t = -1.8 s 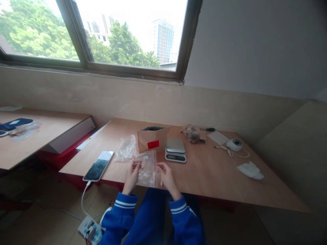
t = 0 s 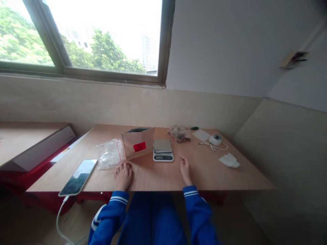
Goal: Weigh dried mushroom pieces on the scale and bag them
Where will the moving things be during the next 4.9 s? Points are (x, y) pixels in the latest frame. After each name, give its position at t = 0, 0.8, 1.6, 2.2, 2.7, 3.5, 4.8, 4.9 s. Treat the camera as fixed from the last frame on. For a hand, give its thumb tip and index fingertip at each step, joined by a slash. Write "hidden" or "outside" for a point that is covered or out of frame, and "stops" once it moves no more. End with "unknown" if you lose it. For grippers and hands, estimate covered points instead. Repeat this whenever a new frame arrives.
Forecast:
clear zip bag for mushroom pieces: hidden (184, 153) (140, 173) (140, 177) (144, 175) (150, 156) (143, 161) (142, 159)
left hand: (130, 168)/(130, 166) (129, 168)/(132, 167) (138, 169)/(136, 175) (144, 170)/(143, 177) (152, 172)/(149, 178) (154, 166)/(154, 160) (148, 169)/(145, 163) (148, 168)/(145, 162)
right hand: (182, 158)/(179, 157) (187, 151)/(187, 151) (150, 152)/(157, 149) (143, 175)/(144, 178) (151, 173)/(150, 177) (159, 146)/(157, 145) (149, 159)/(145, 161) (150, 157)/(146, 158)

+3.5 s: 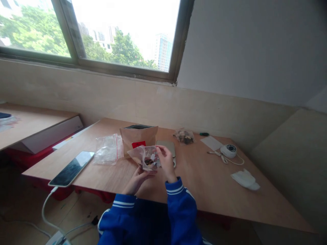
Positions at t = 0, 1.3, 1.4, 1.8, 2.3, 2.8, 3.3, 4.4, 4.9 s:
clear zip bag for mushroom pieces: (147, 159) (139, 163) (139, 160) (139, 161) (137, 161) (135, 163) stops
thin dried mushroom piece: hidden (147, 161) (150, 158) (144, 121) (135, 129) hidden hidden hidden hidden
dark dried mushroom piece: hidden hidden hidden hidden hidden hidden (145, 164) (144, 159) (142, 127)
left hand: (150, 171)/(151, 164) (143, 173)/(142, 165) (143, 172)/(142, 165) (142, 172)/(141, 164) (140, 172)/(140, 165) (139, 172)/(138, 167) (139, 174)/(139, 166) (130, 165)/(134, 159) (130, 165)/(135, 159)
right hand: (158, 148)/(157, 147) (145, 162)/(141, 164) (147, 160)/(143, 160) (148, 118)/(145, 117) (136, 128)/(131, 124) (147, 153)/(140, 154) (139, 170)/(135, 163) (143, 156)/(145, 154) (137, 125)/(135, 124)

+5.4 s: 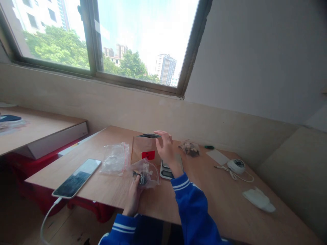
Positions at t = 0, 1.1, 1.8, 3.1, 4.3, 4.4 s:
tan dried mushroom slice: hidden (154, 169) (157, 157) (150, 138) hidden hidden
right hand: (159, 141)/(154, 135) (150, 170)/(147, 168) (159, 155)/(157, 153) (153, 134)/(148, 130) (158, 159)/(152, 162) (156, 171)/(149, 170)

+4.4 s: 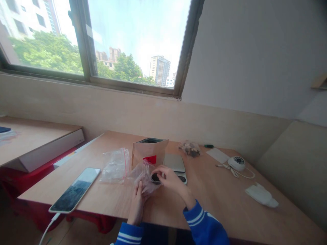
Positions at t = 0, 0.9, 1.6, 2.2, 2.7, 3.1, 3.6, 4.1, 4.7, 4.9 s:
clear zip bag for mushroom pieces: (144, 178) (150, 183) (149, 188) (149, 193) (124, 189) (118, 163) (118, 161) stops
clear zip bag for mushroom pieces: hidden (193, 149) (193, 149) (193, 149) (193, 149) (191, 149) (201, 160) (173, 201) (158, 179) (156, 179)
dark dried mushroom piece: (155, 177) (159, 133) hidden hidden hidden hidden hidden hidden hidden hidden
left hand: (142, 181)/(142, 176) (142, 184)/(144, 180) (144, 186)/(145, 182) (138, 183)/(141, 183) (122, 179)/(119, 178) (116, 156)/(104, 150) (130, 158)/(126, 155) (161, 192)/(163, 198) (160, 187)/(155, 194) (159, 187)/(154, 193)
right hand: (159, 175)/(152, 175) (161, 132)/(161, 131) (151, 190)/(156, 183) (160, 192)/(156, 195) (170, 180)/(165, 180) (188, 155)/(187, 151) (209, 160)/(208, 157) (186, 182)/(183, 176) (160, 191)/(159, 190) (157, 193)/(156, 193)

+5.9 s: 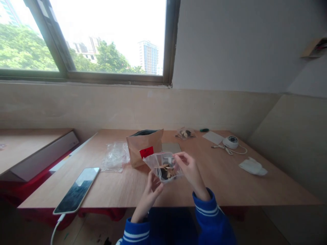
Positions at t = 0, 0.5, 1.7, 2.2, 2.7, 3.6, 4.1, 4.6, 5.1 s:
clear zip bag for mushroom pieces: (165, 167) (153, 167) (147, 170) (148, 170) (147, 171) (147, 170) (143, 170) (142, 166) (145, 163)
brown dried mushroom pieces: hidden hidden (154, 171) (157, 152) (144, 132) hidden hidden hidden hidden
dark and pale dried mushroom pieces: hidden hidden hidden hidden hidden hidden (152, 168) (155, 169) (154, 159)
left hand: (161, 180)/(158, 168) (155, 177)/(151, 167) (142, 172)/(141, 164) (140, 172)/(148, 165) (140, 174)/(143, 167) (146, 177)/(146, 167) (149, 177)/(146, 169) (146, 173)/(146, 170) (151, 171)/(149, 168)
right hand: (176, 156)/(174, 157) (160, 167)/(156, 160) (149, 178)/(144, 166) (155, 156)/(153, 147) (149, 132)/(139, 130) (155, 135)/(142, 130) (149, 175)/(148, 169) (149, 173)/(147, 172) (155, 160)/(155, 159)

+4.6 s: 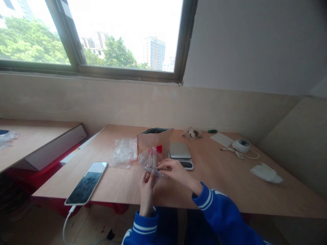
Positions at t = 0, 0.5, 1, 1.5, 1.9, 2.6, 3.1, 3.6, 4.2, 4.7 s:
dark and pale dried mushroom pieces: (165, 168) (164, 158) (171, 130) (151, 128) hidden hidden hidden hidden hidden hidden
brown dried mushroom pieces: hidden hidden hidden hidden hidden (163, 164) (168, 163) (169, 166) (159, 125) (152, 133)
left hand: (155, 172)/(154, 168) (160, 170)/(157, 166) (153, 171)/(151, 169) (152, 172)/(150, 168) (155, 172)/(152, 165) (157, 174)/(156, 170) (155, 172)/(156, 170) (158, 173)/(156, 172) (148, 174)/(149, 171) (153, 173)/(155, 170)
right hand: (158, 172)/(156, 170) (166, 159)/(164, 159) (173, 131)/(171, 130) (155, 128)/(153, 132) (158, 134)/(152, 131) (161, 170)/(157, 166) (167, 162)/(166, 163) (166, 167)/(163, 167) (159, 125)/(154, 124) (162, 138)/(156, 134)

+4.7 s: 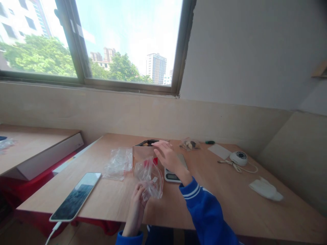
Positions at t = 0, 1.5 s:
clear zip bag for mushroom pieces: (149, 179) (159, 203)
right hand: (157, 149)/(152, 145) (161, 184)/(158, 190)

